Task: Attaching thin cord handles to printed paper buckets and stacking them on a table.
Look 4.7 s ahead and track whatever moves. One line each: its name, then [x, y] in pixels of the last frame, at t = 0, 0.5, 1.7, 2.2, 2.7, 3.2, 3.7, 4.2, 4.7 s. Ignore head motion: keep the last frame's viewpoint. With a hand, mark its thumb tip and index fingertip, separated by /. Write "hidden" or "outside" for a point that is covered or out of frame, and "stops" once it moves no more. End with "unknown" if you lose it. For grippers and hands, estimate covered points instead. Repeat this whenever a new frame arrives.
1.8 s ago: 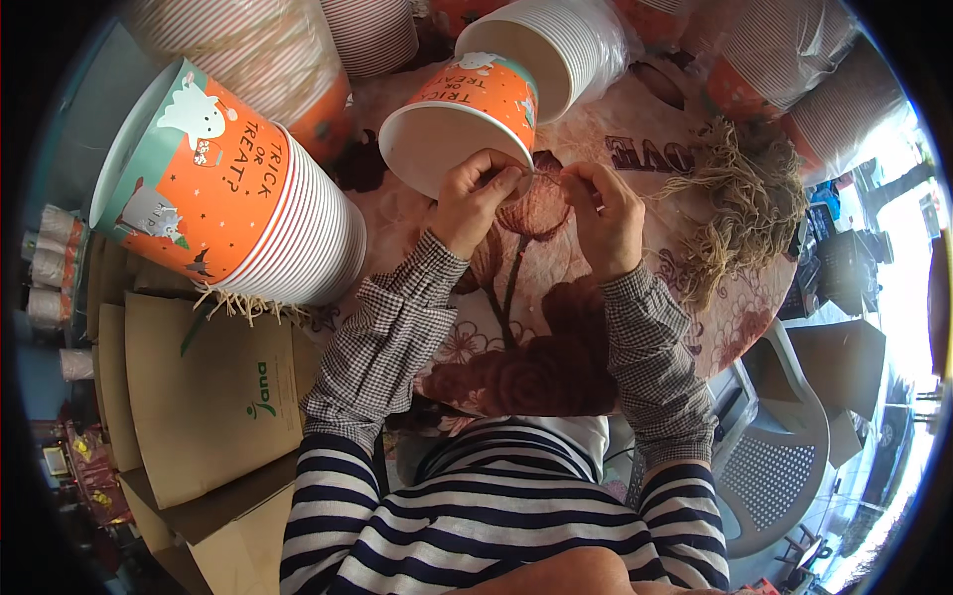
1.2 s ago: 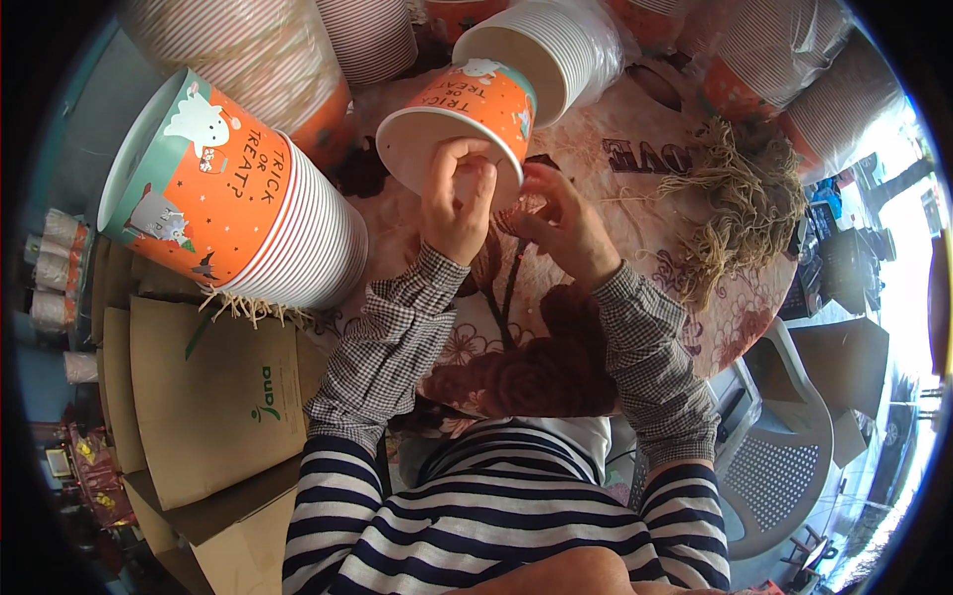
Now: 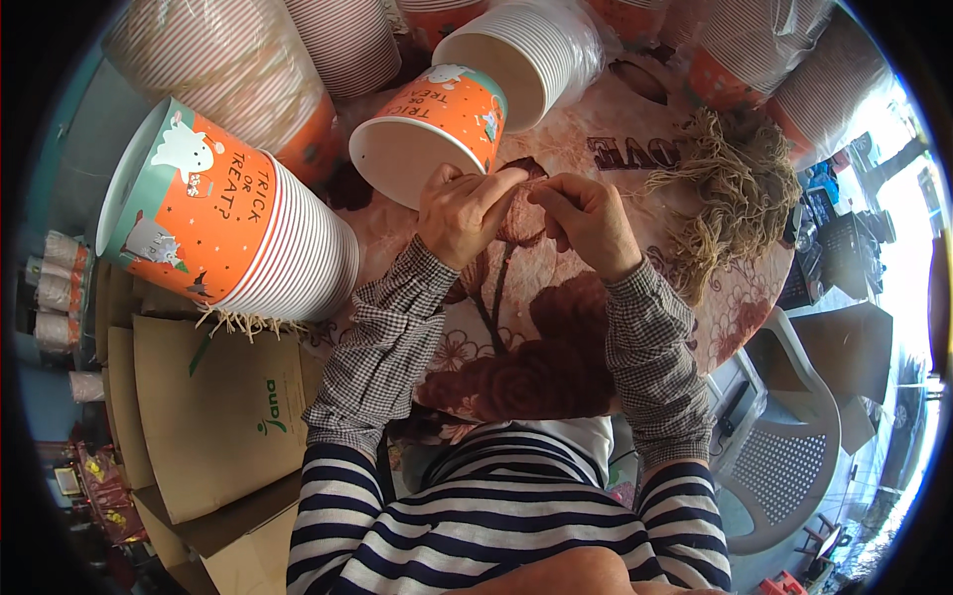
orange printed paper bucket: [429, 134] [416, 124] [410, 205] [460, 263] [464, 264] [447, 233] stops
thin twine cord: [530, 183] [542, 162] [527, 174] [481, 183] [477, 172] [458, 317] [421, 341] [428, 332] [427, 329]
left hand: [514, 191]/[521, 176] [475, 162]/[481, 149] [450, 164]/[466, 151] [419, 177]/[425, 165] [434, 174]/[429, 168] [504, 381]/[521, 290] [466, 420]/[465, 378] [474, 399]/[493, 374] [470, 401]/[465, 406]
right hand: [541, 193]/[534, 201] [596, 169]/[601, 167] [586, 186]/[588, 176] [545, 193]/[543, 186] [543, 190]/[547, 187] [583, 354]/[545, 278] [536, 370]/[525, 360] [511, 377]/[485, 365] [492, 404]/[482, 385]

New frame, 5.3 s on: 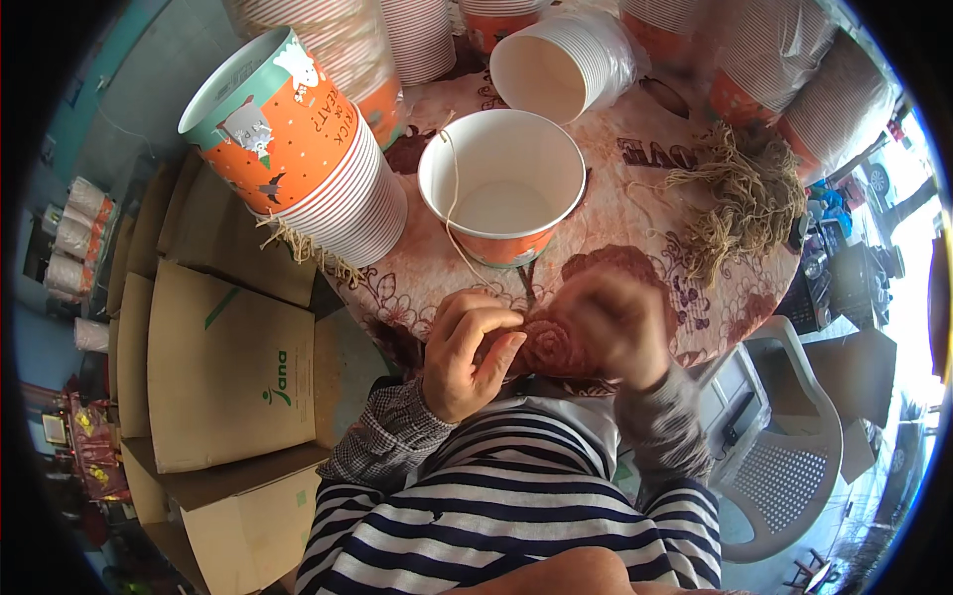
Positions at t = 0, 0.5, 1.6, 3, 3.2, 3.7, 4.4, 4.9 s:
orange printed paper bucket: [502, 186] [500, 179] [495, 202] stops
thin twine cord: [462, 253] [542, 169] [526, 207] [507, 210] [511, 200] [485, 202] [499, 226] [507, 213]
left hand: [519, 334]/[512, 316] [536, 238]/[543, 217] [515, 274]/[518, 261] [520, 273]/[506, 247] [523, 270]/[511, 262] [512, 261]/[509, 262] [487, 265]/[494, 254] [509, 276]/[504, 246]
right hand: [584, 293]/[578, 287] [625, 228]/[626, 222] [560, 270]/[565, 254] [523, 237]/[536, 243] [524, 240]/[537, 248] [543, 293]/[538, 257] [553, 280]/[555, 271] [531, 259]/[520, 241]

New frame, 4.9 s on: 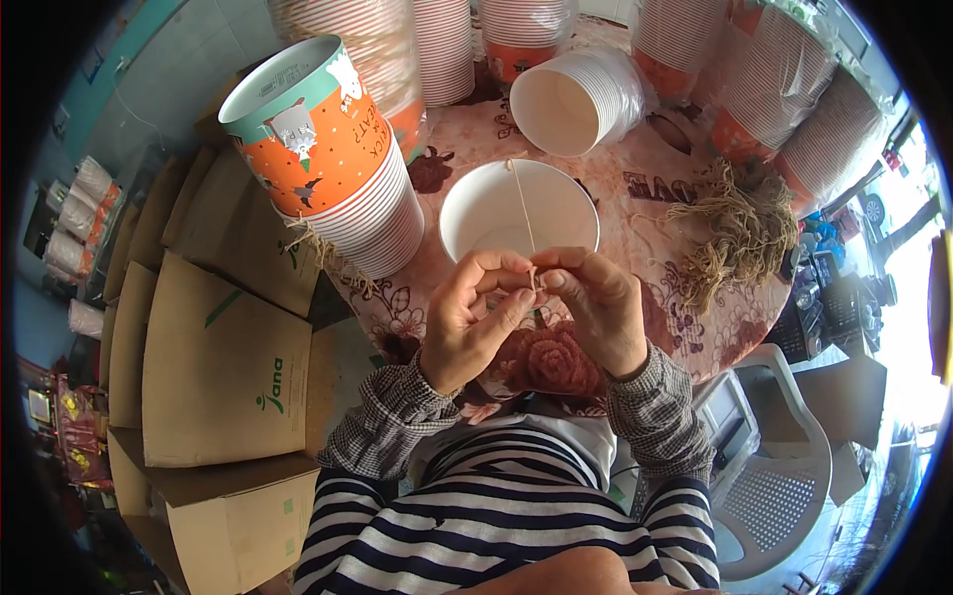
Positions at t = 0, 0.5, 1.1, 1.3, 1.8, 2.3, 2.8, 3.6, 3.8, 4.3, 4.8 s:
thin twine cord: [530, 235] [535, 239] [541, 241] [546, 241] [538, 238] [537, 240] [536, 237] [541, 240] [575, 259] [599, 243] [578, 189]
left hand: [529, 292]/[525, 264] [523, 285]/[522, 273] [521, 285]/[521, 271] [522, 289]/[526, 276] [522, 279]/[531, 279] [527, 282]/[532, 279] [530, 306]/[530, 301] [541, 296]/[538, 284] [533, 297]/[531, 288] [537, 301]/[542, 288] [527, 306]/[530, 293]
right hand: [550, 277]/[540, 261] [540, 301]/[546, 285] [540, 301]/[544, 287] [545, 297]/[550, 283] [536, 293]/[540, 272] [547, 297]/[543, 277] [556, 273]/[562, 264] [562, 296]/[556, 269] [612, 246]/[610, 231] [570, 332]/[570, 316] [609, 238]/[599, 219]

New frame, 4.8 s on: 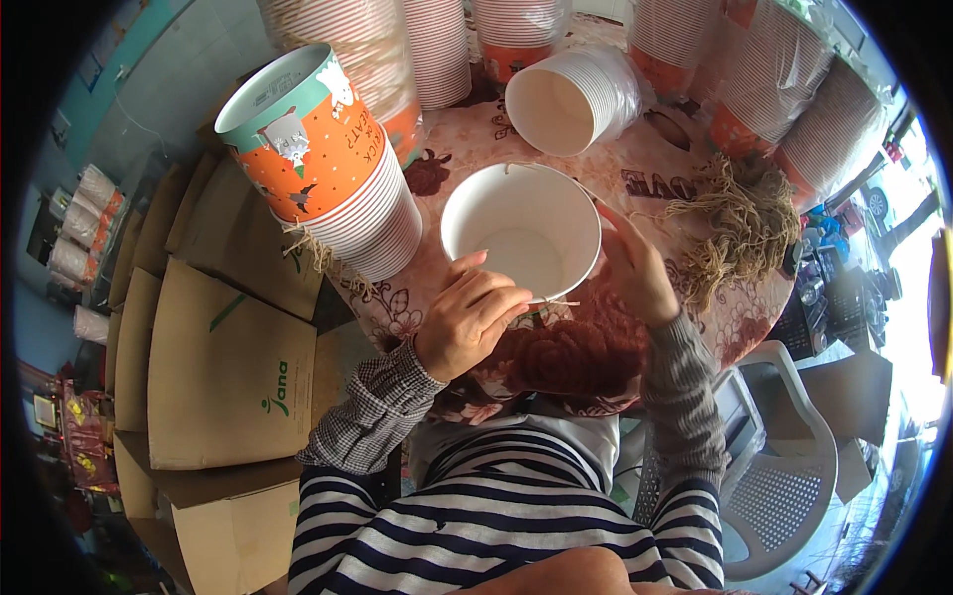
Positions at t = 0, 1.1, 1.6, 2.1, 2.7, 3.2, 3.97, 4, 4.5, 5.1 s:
orange printed paper bucket: [521, 234] [301, 68] [283, 64] [286, 72] [304, 121] stops
thin twine cord: [578, 187] [209, 125] [225, 155] [230, 163] [285, 220] [294, 227] stops
plastic-wrapped stack of paper buckets: [575, 100] [575, 100] [575, 100] [575, 100] [575, 100] [575, 100] [584, 91] [590, 91] [596, 90] [584, 81]
orange printed paper bucket: [549, 112] [549, 112] [549, 112] [549, 112] [549, 112] [549, 112] [555, 111] [562, 111] [581, 137] [564, 135]
left hand: [525, 305]/[528, 292] [260, 148]/[267, 152] [270, 182]/[277, 146] [224, 23]/outside [237, 102]/[229, 99] [245, 114]/[237, 114] [546, 222]/[552, 215] [549, 219]/[554, 212] [532, 148]/[520, 131] [516, 158]/[507, 141]
right hand: [608, 236]/[599, 217] [573, 261]/[561, 251] [567, 266]/[557, 259] [561, 271]/[551, 262] [551, 284]/[541, 274] [547, 287]/[536, 278] [594, 133]/[606, 138] [602, 133]/[613, 138] [623, 172]/[632, 172] [603, 177]/[622, 134]

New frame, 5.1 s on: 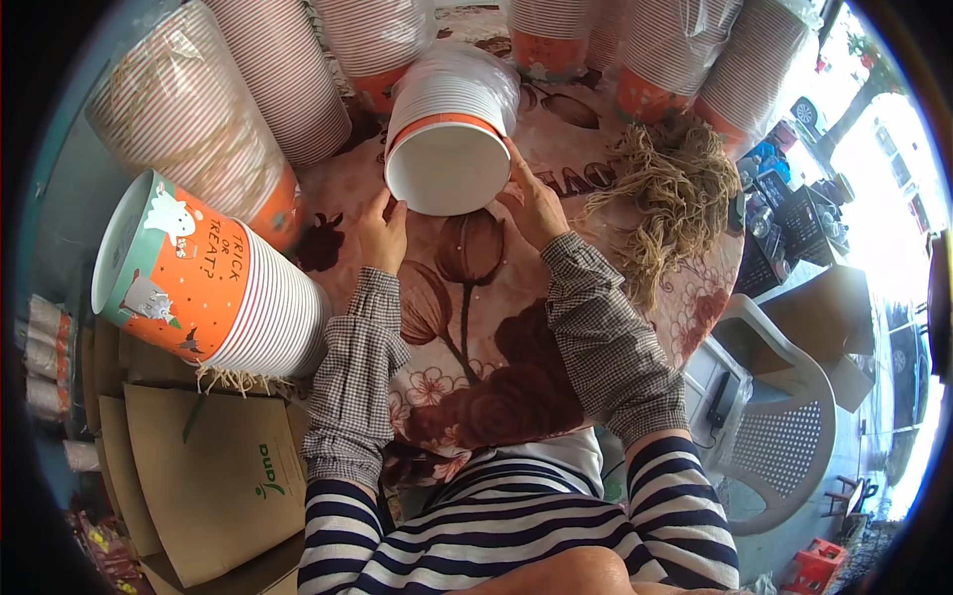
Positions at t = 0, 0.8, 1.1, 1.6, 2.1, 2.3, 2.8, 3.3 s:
orange printed paper bucket: [447, 164] [497, 153] stops
thin twine cord: hidden hidden [523, 216] [488, 243] [484, 248] [472, 249] [467, 236] [467, 241]
left hand: [406, 201]/[393, 185] [481, 232]/[481, 212] [492, 240]/[509, 253] [484, 241]/[493, 267] [481, 241]/[481, 267] [486, 247]/[486, 268] [442, 213]/[454, 261] [443, 214]/[450, 253]
right hand: [502, 196]/[512, 141] [527, 241]/[527, 233] [555, 204]/[556, 197] [502, 246]/[495, 244] [484, 268]/[478, 260] [482, 263]/[472, 244] [484, 237]/[483, 239] [485, 244]/[487, 240]

